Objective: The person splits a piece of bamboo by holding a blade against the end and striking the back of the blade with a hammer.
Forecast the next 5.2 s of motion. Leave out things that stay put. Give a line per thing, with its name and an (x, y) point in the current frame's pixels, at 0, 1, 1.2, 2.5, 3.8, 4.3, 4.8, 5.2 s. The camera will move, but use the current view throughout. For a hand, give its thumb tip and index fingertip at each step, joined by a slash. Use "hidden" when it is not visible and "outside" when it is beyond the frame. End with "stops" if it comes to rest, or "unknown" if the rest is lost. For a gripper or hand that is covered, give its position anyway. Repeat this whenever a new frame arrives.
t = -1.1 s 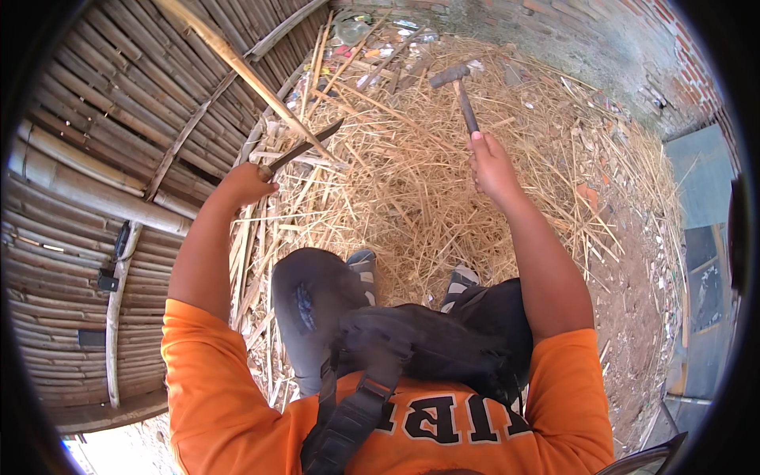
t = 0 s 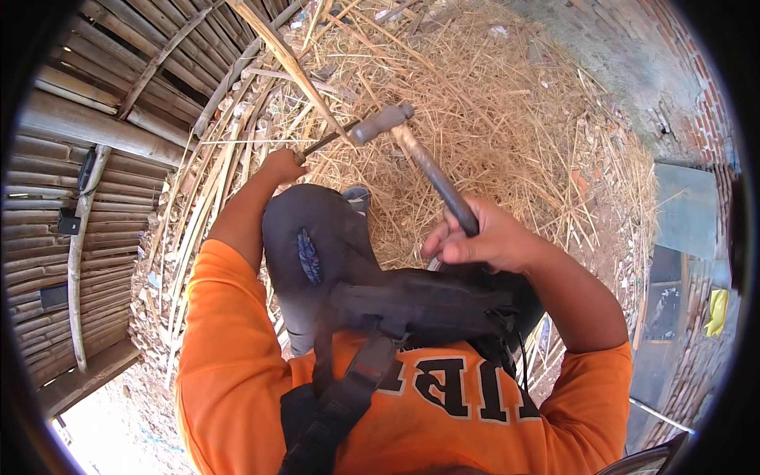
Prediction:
ball-peen hammer: (420, 160) (419, 87) (400, 105) (414, 101) (468, 117) (534, 153) (590, 253) (595, 277)
long machete blade: (325, 141) (345, 117) (351, 124) (363, 124) (347, 152) (359, 166) stops
long split bamboo piece: (292, 67) (305, 40) (332, 48) (344, 45) (285, 162) (331, 183) stops
left hand: (310, 172)/(294, 167) (323, 152)/(309, 146) (329, 156)/(316, 153) (339, 158)/(323, 157) (325, 153)/(323, 181) (227, 321)/(233, 311) outside outside
right hand: (444, 258)/(440, 227) (424, 121)/(436, 129) (410, 132)/(417, 142) (418, 132)/(420, 144) (488, 140)/(486, 152) (543, 191)/(528, 197) (586, 300)/(567, 295) (592, 322)/(573, 320)

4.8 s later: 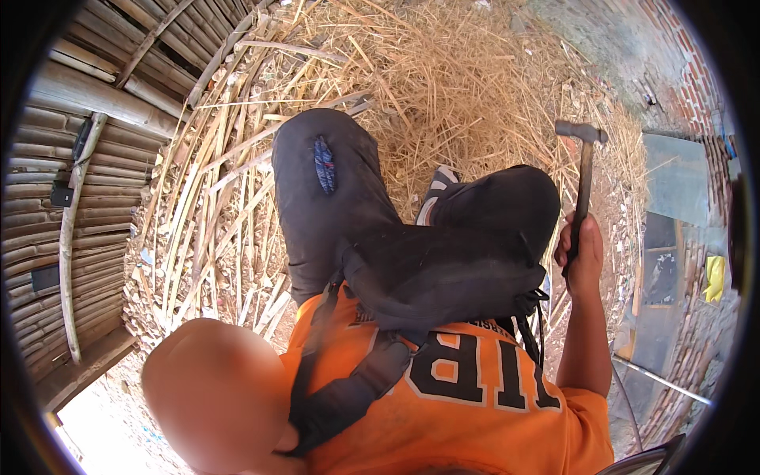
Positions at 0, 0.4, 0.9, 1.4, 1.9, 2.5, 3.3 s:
ball-peen hammer: (585, 172) (594, 198) (590, 156) (549, 151) (583, 208) (537, 108) (531, 95)
left hand: (270, 466)/(287, 469) (259, 455)/(261, 461) outside (269, 429)/(311, 414) (221, 404)/(300, 366) (297, 382)/(334, 360) unknown
right hand: (589, 218)/(569, 218) (599, 243)/(579, 245) (599, 204)/(576, 205) (571, 200)/(550, 208) (586, 242)/(567, 243) (550, 144)/(529, 148) (538, 131)/(517, 133)

